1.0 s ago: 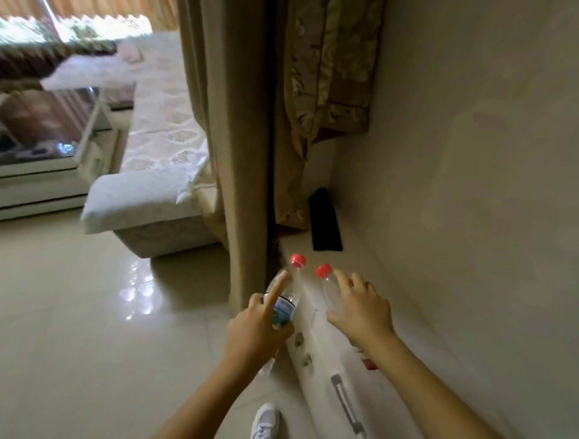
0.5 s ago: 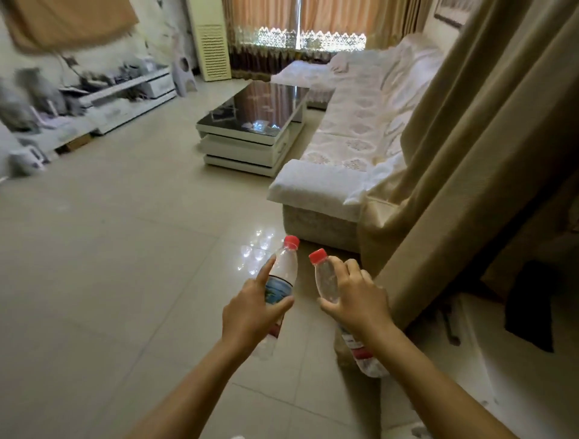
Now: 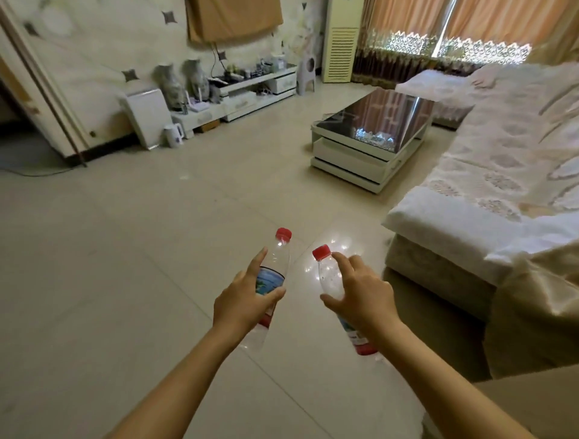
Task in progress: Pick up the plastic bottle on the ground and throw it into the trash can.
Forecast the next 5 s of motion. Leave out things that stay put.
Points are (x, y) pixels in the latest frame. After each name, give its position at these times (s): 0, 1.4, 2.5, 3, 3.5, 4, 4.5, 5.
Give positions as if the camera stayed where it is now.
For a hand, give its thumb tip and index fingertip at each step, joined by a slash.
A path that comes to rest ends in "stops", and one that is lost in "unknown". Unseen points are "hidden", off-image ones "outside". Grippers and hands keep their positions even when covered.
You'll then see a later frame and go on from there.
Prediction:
clear plastic bottle with red cap: (269, 285) (180, 118) (202, 71) (231, 62) (252, 57) (283, 57) (311, 70) (320, 97)
clear plastic bottle with red cap: (344, 303) (213, 124) (222, 78) (246, 71) (265, 64) (290, 61) (315, 71) (322, 94)
left hand: (284, 284)/(260, 244) (187, 121)/(176, 102) (205, 72)/(201, 62) (234, 63)/(232, 54) (254, 58)/(254, 50) (285, 57)/(287, 53) (311, 70)/(315, 69) (321, 97)/(324, 96)
right hand: (316, 290)/(333, 247) (198, 119)/(206, 103) (215, 73)/(222, 64) (241, 66)/(249, 60) (260, 60)/(267, 56) (289, 58)/(297, 55) (315, 69)/(323, 68) (323, 91)/(330, 94)

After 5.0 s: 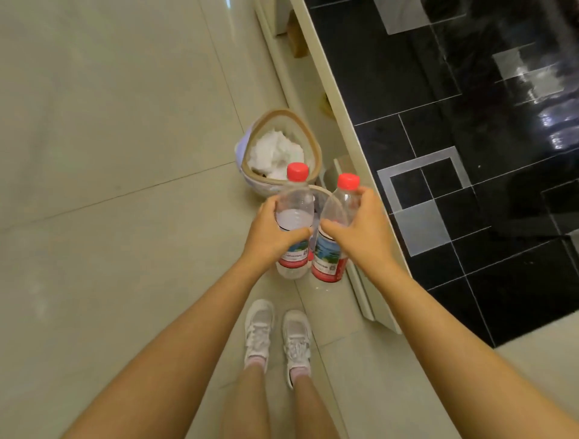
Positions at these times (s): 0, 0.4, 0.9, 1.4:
clear plastic bottle with red cap: (294, 226) (295, 212) (293, 227) (310, 228)
clear plastic bottle with red cap: (333, 237) (315, 226) (306, 233) (313, 243)
left hand: (311, 231)/(290, 197) (306, 223)/(295, 195) (297, 222)/(301, 208) (307, 221)/(314, 205)
right hand: (316, 220)/(344, 187) (311, 218)/(332, 208) (310, 232)/(314, 221) (309, 236)/(324, 218)

